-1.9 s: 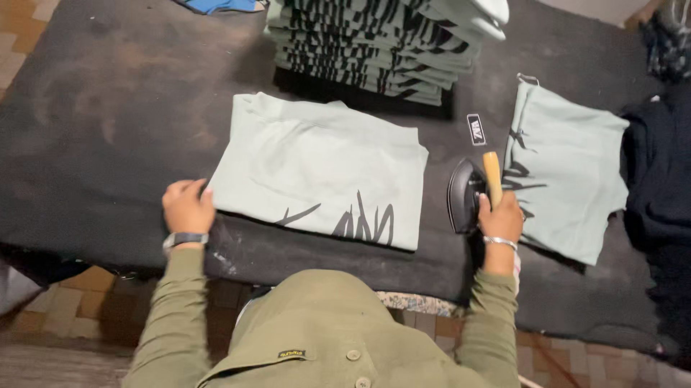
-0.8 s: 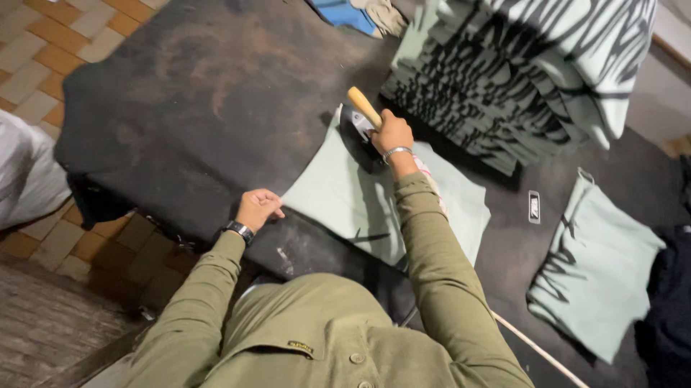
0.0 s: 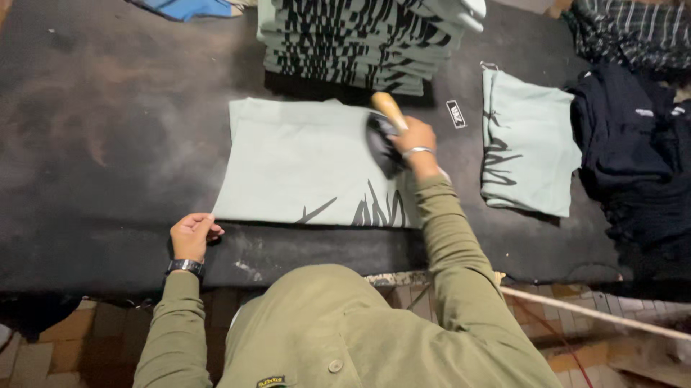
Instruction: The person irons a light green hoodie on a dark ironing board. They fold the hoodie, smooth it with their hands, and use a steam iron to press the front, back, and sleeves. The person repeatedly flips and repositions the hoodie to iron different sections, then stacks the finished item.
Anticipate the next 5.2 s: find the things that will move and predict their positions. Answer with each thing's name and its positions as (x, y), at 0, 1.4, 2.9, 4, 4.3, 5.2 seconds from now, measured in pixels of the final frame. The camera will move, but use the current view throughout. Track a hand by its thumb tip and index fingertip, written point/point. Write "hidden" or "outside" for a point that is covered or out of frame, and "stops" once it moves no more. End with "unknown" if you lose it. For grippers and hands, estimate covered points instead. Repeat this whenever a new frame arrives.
steam iron with wooden handle: (388, 135) (334, 215) (471, 205) (471, 205) (471, 205) (379, 148)
light green printed hoodie: (318, 165) (318, 158) (407, 110) (323, 179) (331, 187) (321, 177)
left hand: (209, 220)/(210, 220) (210, 210)/(212, 210) (412, 83)/(443, 71) (210, 209)/(219, 204) (274, 214)/(259, 196) (407, 260)/(421, 240)
right hand: (387, 138)/(398, 127) (355, 230)/(352, 219) (376, 240)/(404, 212) (422, 233)/(433, 234) (462, 236)/(469, 226) (406, 151)/(418, 143)

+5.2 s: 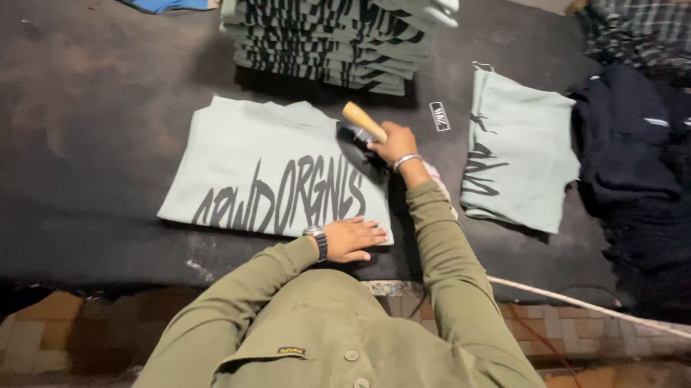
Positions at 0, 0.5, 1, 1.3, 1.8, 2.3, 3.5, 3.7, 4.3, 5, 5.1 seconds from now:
steam iron with wooden handle: (364, 140) (356, 164) (381, 211) (335, 202) (292, 120) (264, 135) (321, 170) (288, 235) (434, 206) (470, 209) (470, 209)
light green printed hoodie: (281, 170) (290, 168) (291, 171) (286, 171) (294, 190) (299, 190) (285, 179) (285, 179) (285, 179) (301, 186) (302, 187)
left hand: (365, 257)/(380, 236) (168, 213)/(162, 204) (177, 212)/(175, 209) (176, 212)/(176, 214) (190, 231)/(189, 230) (196, 234)/(194, 234) (149, 273)/(145, 270) (151, 277)/(156, 270) outside (208, 197)/(198, 185) (209, 196)/(192, 186)
right hand: (371, 144)/(384, 135) (371, 166)/(377, 157) (380, 213)/(388, 205) (334, 209)/(339, 197) (281, 130)/(286, 118) (254, 139)/(258, 125) (326, 181)/(331, 166) (299, 240)/(297, 231) (453, 207)/(459, 204) (380, 213)/(400, 206) (380, 215)/(398, 209)

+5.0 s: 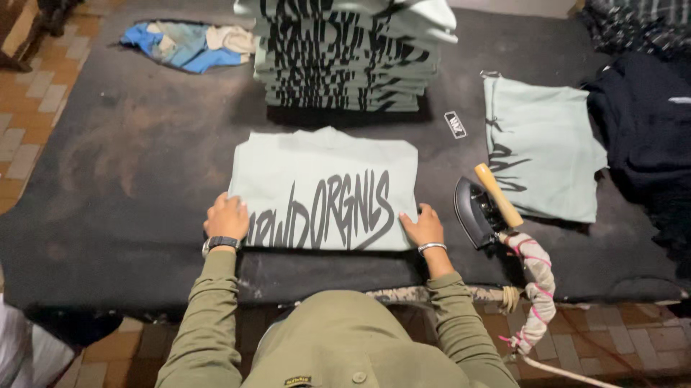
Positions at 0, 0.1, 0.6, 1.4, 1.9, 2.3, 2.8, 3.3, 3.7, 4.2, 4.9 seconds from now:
light green printed hoodie: (325, 192) (326, 193) (353, 204) outside stops
light green printed hoodie: (542, 148) (542, 148) (542, 148) (542, 148) (542, 148) (542, 148) (544, 139) (544, 143) (347, 214) (311, 125) (316, 152)
left hand: (243, 208)/(234, 198) (244, 207)/(230, 200) (245, 150)/(260, 146) outside (328, 177)/(322, 161) (353, 204)/(351, 184) (346, 214)/(345, 199) (346, 205)/(342, 194) (333, 178)/(355, 178) (235, 158)/(263, 148) (235, 179)/(237, 173)
right hand: (401, 213)/(420, 206) (402, 216)/(419, 211) (466, 185)/(453, 172) (513, 23)/(512, 27) (402, 199)/(409, 192) (487, 172)/(504, 164) (510, 196)/(518, 176) (583, 133)/(577, 137) (426, 235)/(418, 240) (439, 167)/(432, 156) (372, 163)/(375, 155)

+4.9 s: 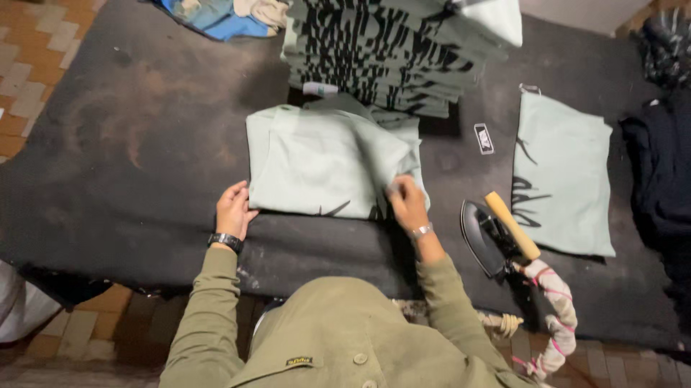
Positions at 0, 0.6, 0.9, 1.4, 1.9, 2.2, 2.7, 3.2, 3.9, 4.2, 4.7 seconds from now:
light green printed hoodie: (333, 164) (341, 216) (350, 231) (339, 246) (336, 243) (337, 238) (327, 240) (332, 245) (335, 238) (348, 238) (362, 238)
left hand: (245, 191)/(247, 183) (259, 198)/(254, 189) (261, 252)/(263, 253) (250, 300)/(251, 300) (234, 299)/(225, 302) (255, 240)/(248, 239) (253, 250)/(240, 245) (250, 237)/(241, 233) (244, 259)/(235, 249) (287, 260)/(280, 243) (236, 211)/(230, 200)
right hand: (392, 191)/(397, 182) (425, 236)/(438, 235) (440, 271)/(442, 276) (427, 306)/(429, 310) (416, 318)/(424, 320) (413, 275)/(424, 282) (398, 277)/(416, 265) (373, 249)/(366, 229) (361, 237)/(369, 220) (414, 248)/(435, 245) (353, 246)/(361, 229)

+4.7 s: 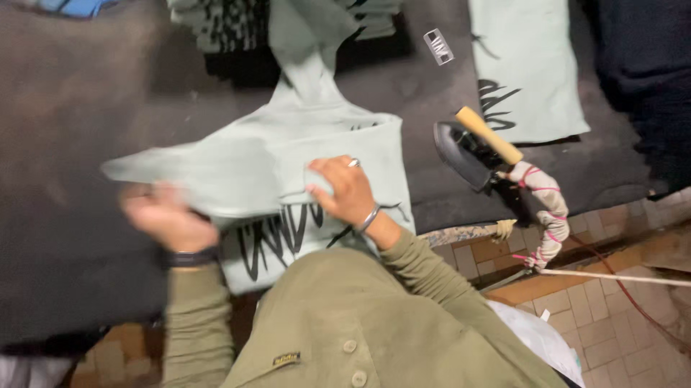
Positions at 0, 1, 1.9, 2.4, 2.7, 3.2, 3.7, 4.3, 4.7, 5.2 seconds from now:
steam iron with wooden handle: (473, 149) (473, 149) (473, 149) (473, 149) (473, 149) (473, 149) (473, 149) (459, 146) (457, 129) (340, 119)
light green printed hoodie: (313, 183) (307, 176) (309, 173) (309, 168) (307, 163) (310, 176) stops
left hand: (165, 188)/(152, 178) (342, 187)/(345, 171) (387, 151)/(376, 123) (404, 167)/(404, 130) (289, 134)/(337, 130) (247, 170)/(237, 163) (229, 165)/(228, 163) (209, 164)/(207, 158) (224, 169)/(208, 158) (220, 171)/(205, 159)
right hand: (309, 193)/(311, 172) (438, 150)/(439, 143) (683, 152)/outside (680, 135)/(690, 107) (440, 102)/(440, 93) (393, 129)/(403, 123) (388, 125)/(400, 109) (473, 140)/(484, 125) (465, 124)/(476, 112) (347, 106)/(349, 102)

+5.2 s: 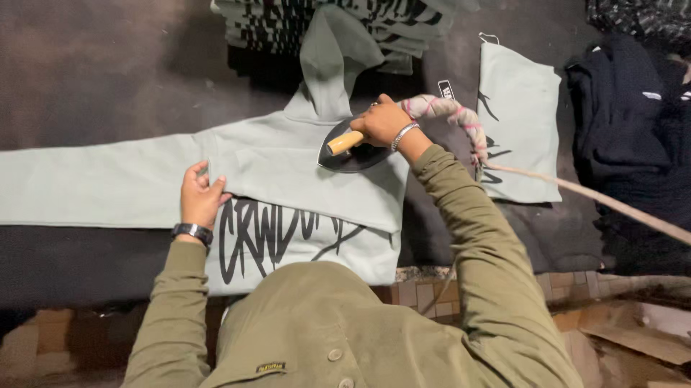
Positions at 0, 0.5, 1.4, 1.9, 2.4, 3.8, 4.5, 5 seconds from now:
steam iron with wooden handle: (351, 148) (393, 139) (434, 113) stops
light green printed hoodie: (306, 194) (308, 197) (299, 189) (302, 188) (303, 188) (292, 183) (296, 184) (320, 187)
left hand: (220, 178)/(206, 163) (220, 181)/(203, 165) (214, 175)/(214, 165) (210, 178)/(207, 166) (199, 177)/(195, 166) (189, 186)/(179, 171) (9, 174)/outside (270, 225)/(269, 191)
right hand: (360, 137)/(362, 134) (407, 134)/(407, 122) (364, 170)/(374, 144) (357, 206)/(367, 178) (360, 217)/(370, 192) (353, 194)/(376, 168) (360, 199)/(377, 170) (429, 185)/(395, 162)

